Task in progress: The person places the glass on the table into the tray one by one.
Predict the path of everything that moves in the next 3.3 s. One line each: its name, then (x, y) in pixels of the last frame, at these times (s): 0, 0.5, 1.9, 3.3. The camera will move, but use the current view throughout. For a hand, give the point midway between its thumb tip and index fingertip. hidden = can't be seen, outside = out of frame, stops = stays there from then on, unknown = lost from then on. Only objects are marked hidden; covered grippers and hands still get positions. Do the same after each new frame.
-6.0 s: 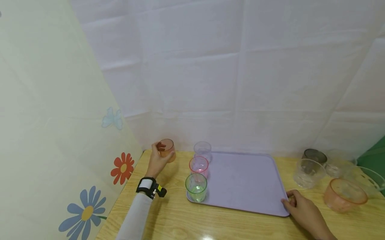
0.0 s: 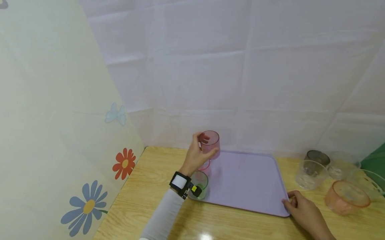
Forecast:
dark pink translucent glass: (210, 144) (215, 145) (229, 146) (237, 148)
left hand: (220, 142) (226, 143) (239, 145) (247, 146)

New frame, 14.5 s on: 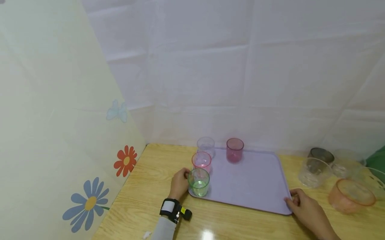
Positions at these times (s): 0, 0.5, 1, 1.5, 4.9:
right hand: (296, 196) (298, 194) (308, 184) (322, 175) unknown

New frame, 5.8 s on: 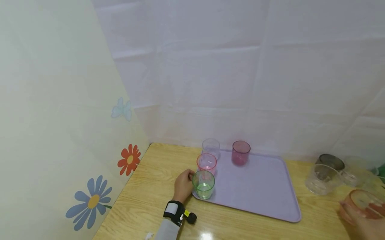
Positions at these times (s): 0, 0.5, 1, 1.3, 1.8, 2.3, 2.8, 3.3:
orange translucent glass: (364, 207) (364, 205) (362, 203) (359, 202) (355, 200) (351, 200) (349, 199) (345, 197)
right hand: (375, 196) (379, 197) (374, 195) (372, 193) (366, 191) (359, 190) (357, 190) (353, 190)

